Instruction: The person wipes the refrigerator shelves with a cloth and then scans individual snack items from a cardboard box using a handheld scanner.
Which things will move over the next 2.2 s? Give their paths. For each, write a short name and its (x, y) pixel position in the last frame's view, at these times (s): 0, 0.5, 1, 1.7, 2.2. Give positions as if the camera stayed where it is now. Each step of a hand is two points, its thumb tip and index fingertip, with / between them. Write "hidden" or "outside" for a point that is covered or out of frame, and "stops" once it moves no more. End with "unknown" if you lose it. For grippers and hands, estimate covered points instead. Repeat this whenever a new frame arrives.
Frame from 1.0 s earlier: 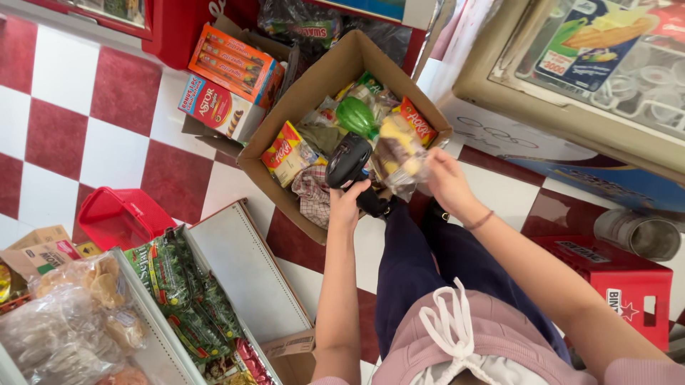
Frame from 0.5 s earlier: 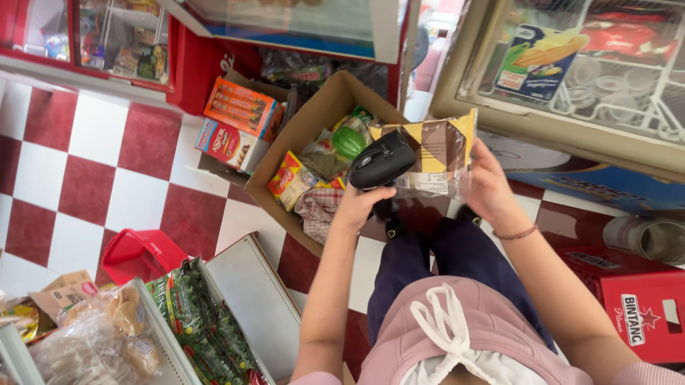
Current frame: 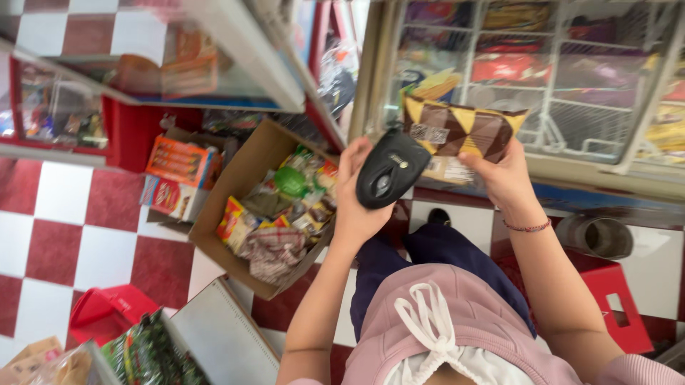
black handheld barcode scanner: (391, 169) (521, 179) (564, 153) (486, 147) (466, 103)
brown and yellow Aoka bread packet: (460, 137) (589, 129) (568, 104) (545, 119) (518, 59)
left hand: (394, 188)/(388, 161) (527, 200)/(517, 191) (569, 187)/(550, 131) (506, 177)/(503, 143) (488, 134)/(451, 78)
right hand: (459, 157)/(466, 129) (590, 147)/(603, 126) (587, 134)/(587, 116) (567, 142)/(559, 116) (545, 95)/(540, 60)

